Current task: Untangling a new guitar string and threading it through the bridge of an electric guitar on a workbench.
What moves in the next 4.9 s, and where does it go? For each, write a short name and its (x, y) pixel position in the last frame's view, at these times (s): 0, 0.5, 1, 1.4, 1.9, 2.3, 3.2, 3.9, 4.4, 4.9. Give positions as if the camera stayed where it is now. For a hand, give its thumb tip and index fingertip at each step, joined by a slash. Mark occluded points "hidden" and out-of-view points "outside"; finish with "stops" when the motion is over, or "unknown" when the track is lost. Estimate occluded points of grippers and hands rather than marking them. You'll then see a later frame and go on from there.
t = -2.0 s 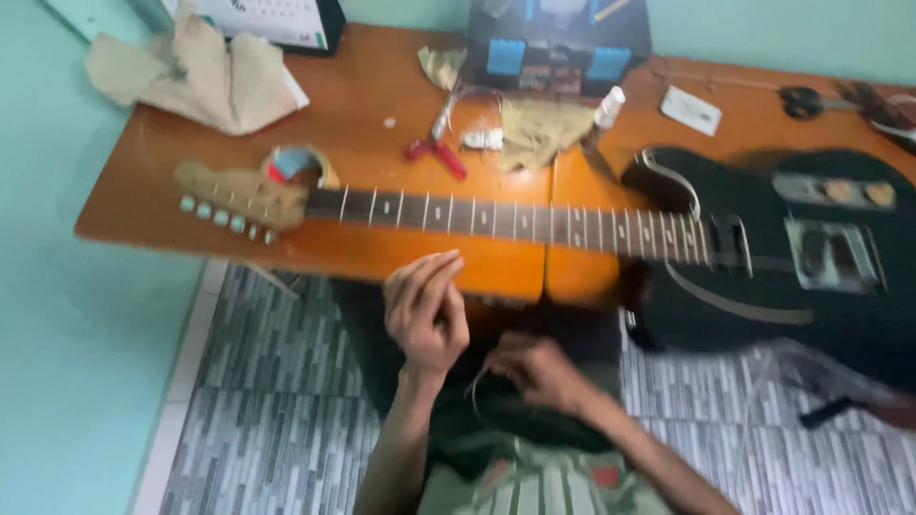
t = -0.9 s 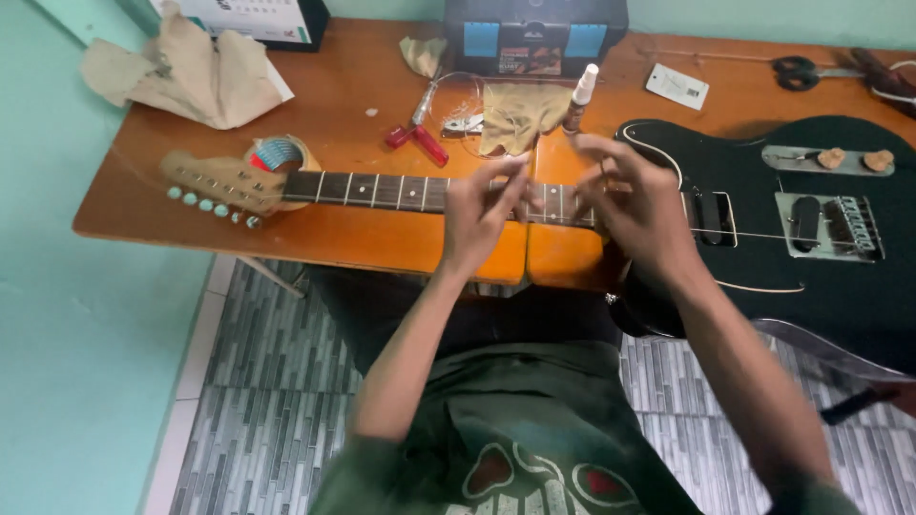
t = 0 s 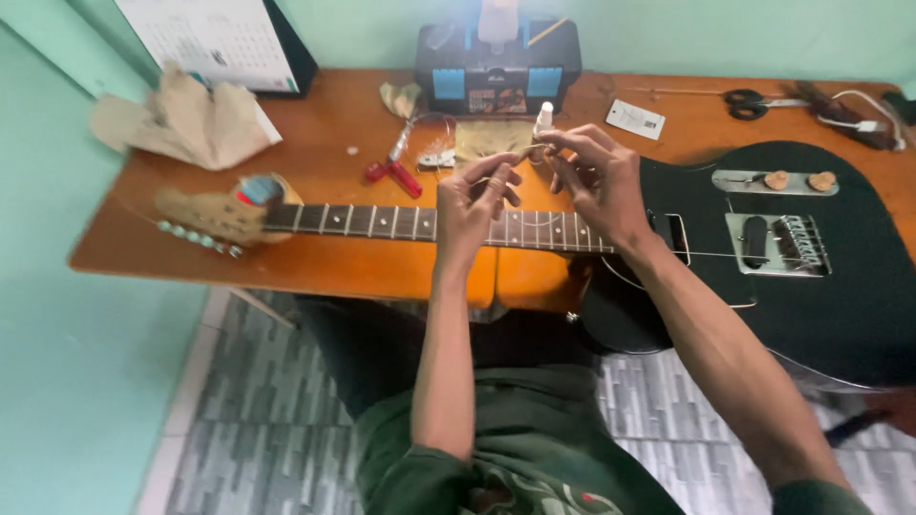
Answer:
coiled guitar string: (532, 186) (541, 177) (535, 218) (530, 215) (534, 199) (531, 167) (541, 208) (533, 220) (523, 238) (533, 248)
left hand: (505, 168)/(518, 158) (509, 177)/(509, 159) (497, 186)/(517, 191) (494, 191)/(507, 183) (500, 184)/(507, 177) (486, 177)/(495, 172) (511, 196)/(522, 183) (523, 201)/(527, 169) (523, 208)/(533, 203) (512, 197)/(530, 213)
right hand: (552, 157)/(540, 136) (554, 162)/(563, 118) (544, 178)/(534, 168) (547, 178)/(540, 173) (555, 173)/(541, 154) (552, 177)/(561, 126) (571, 165)/(539, 166) (564, 181)/(529, 174) (541, 219)/(548, 138) (535, 213)/(521, 189)

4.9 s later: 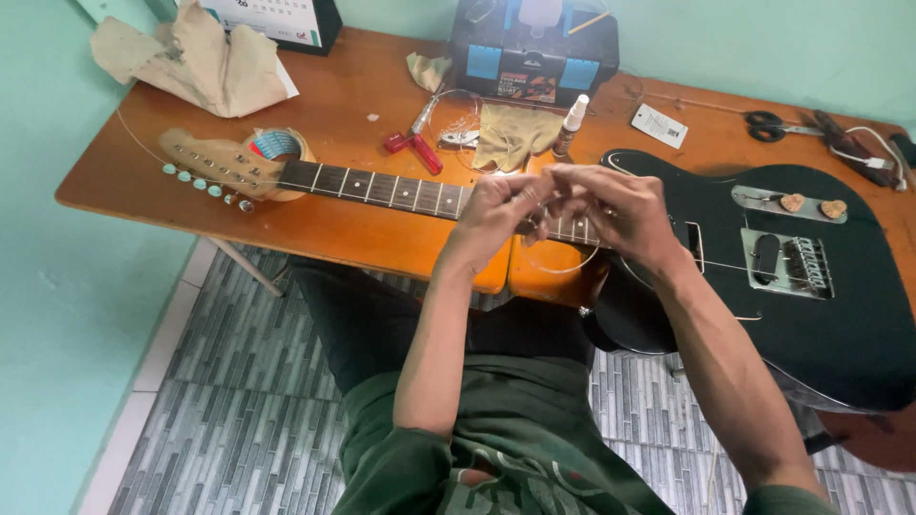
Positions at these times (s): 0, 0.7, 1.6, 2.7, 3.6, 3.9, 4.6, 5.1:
coiled guitar string: (561, 233) (570, 186) (575, 201) (557, 204) (559, 205) (557, 221) (562, 218) (550, 217)
left hand: (547, 179)/(561, 198) (523, 178)/(544, 175) (569, 210)/(575, 194) (546, 173)/(563, 177) (533, 179)/(552, 162) (537, 188)/(549, 170) (535, 182)/(547, 171) (535, 184)/(535, 168)
right hand: (567, 198)/(557, 172) (612, 160)/(620, 112) (611, 160)/(585, 153) (584, 168)/(583, 149) (582, 170)/(562, 178) (580, 178)/(565, 164) (586, 189)/(559, 161) (565, 223)/(571, 225)

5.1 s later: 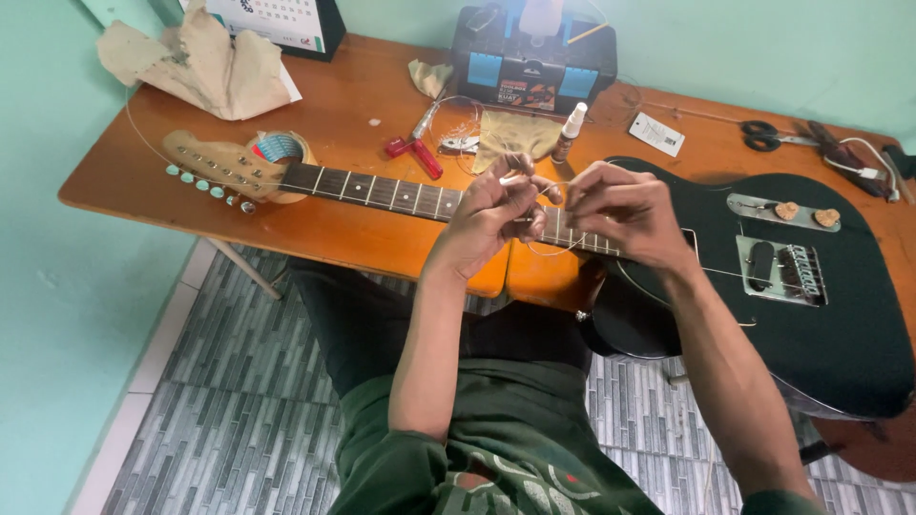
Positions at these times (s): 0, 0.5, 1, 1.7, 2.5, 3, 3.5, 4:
coiled guitar string: (551, 222) (553, 215) (551, 207) (558, 199) (559, 216) (554, 220) (553, 212) (552, 201)
left hand: (537, 189)/(537, 174) (545, 191)/(533, 171) (536, 190)/(524, 171) (538, 185)/(541, 157) (542, 194)/(562, 161) (557, 215)/(563, 190) (547, 187)/(518, 202) (533, 181)/(531, 173)
right hand: (566, 228)/(572, 230) (557, 201)/(561, 203) (573, 193)/(571, 174) (574, 184)/(579, 158) (585, 186)/(586, 192) (581, 184)/(558, 196) (574, 176)/(561, 164) (613, 153)/(614, 159)

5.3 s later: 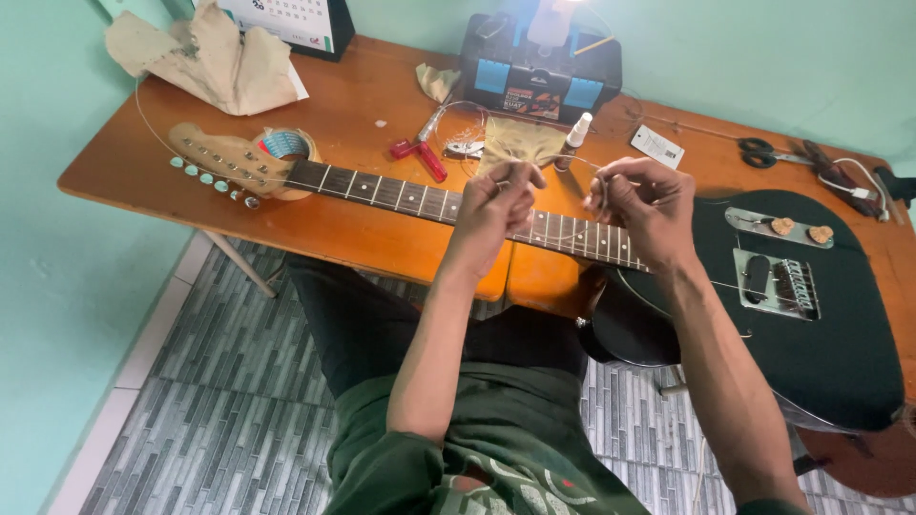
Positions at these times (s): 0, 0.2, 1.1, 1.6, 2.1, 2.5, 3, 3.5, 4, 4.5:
coiled guitar string: (558, 200) (546, 201) (562, 238) (557, 211) (570, 210) (561, 223) (547, 230) (592, 208) (588, 204) (565, 201)
left hand: (524, 168)/(544, 187) (508, 159)/(527, 177) (558, 194)/(569, 218) (510, 167)/(529, 186) (549, 171)/(570, 215) (529, 162)/(571, 201) (558, 188)/(555, 161) (570, 198)/(591, 203) (547, 185)/(566, 185) (535, 171)/(545, 171)
right hand: (607, 172)/(600, 174) (583, 195)/(580, 190) (570, 226)/(581, 189) (564, 219)/(576, 151) (594, 186)/(586, 169) (640, 167)/(580, 170) (588, 227)/(569, 162) (632, 159)/(645, 156) (642, 157)/(652, 153) (571, 189)/(569, 182)

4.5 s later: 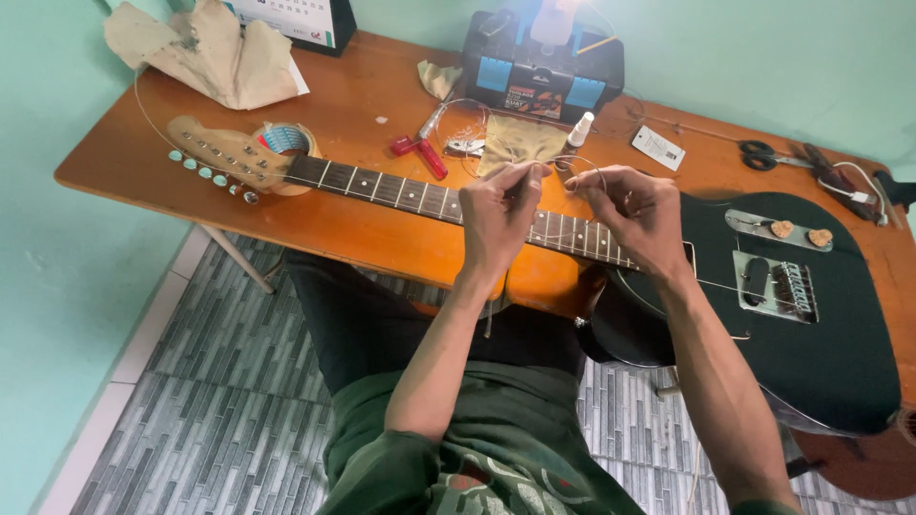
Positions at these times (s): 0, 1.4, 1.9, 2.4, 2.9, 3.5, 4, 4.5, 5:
coiled guitar string: (567, 200) (571, 179) (564, 209) (583, 198) (575, 212) (578, 211) (573, 215) (572, 218) (576, 207)
left hand: (537, 170)/(548, 170) (514, 168)/(525, 160) (555, 190)/(582, 195) (546, 200)/(565, 165) (542, 177)/(558, 170) (551, 191)/(564, 180) (561, 232)/(579, 191) (573, 222)/(578, 180) (585, 221)/(578, 159)
right hand: (573, 188)/(572, 182) (677, 155)/(668, 128) (586, 190)/(576, 176) (622, 170)/(640, 127) (605, 183)/(646, 126) (604, 174)/(597, 164) (602, 178)/(584, 175) (600, 184)/(585, 176) (597, 189)/(578, 180)

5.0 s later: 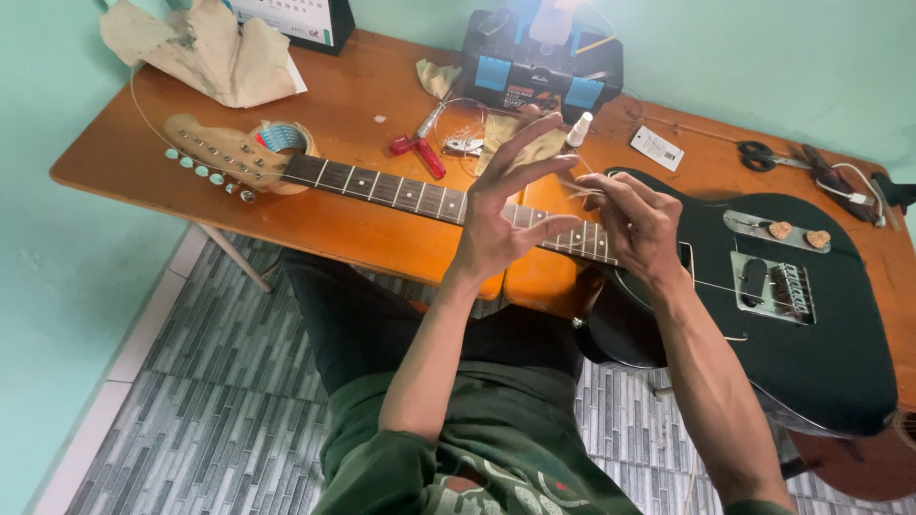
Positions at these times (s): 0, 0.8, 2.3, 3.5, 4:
coiled guitar string: (575, 207) (572, 220) (589, 194) (582, 237) (580, 225)
left hand: (584, 221)/(577, 159) (564, 200)/(573, 179) (567, 194)/(582, 167) (562, 190)/(576, 151) (552, 186)/(523, 169)
right hand: (596, 189)/(577, 179) (584, 187)/(604, 151) (574, 197)/(575, 192) (602, 189)/(601, 169) (626, 190)/(656, 203)

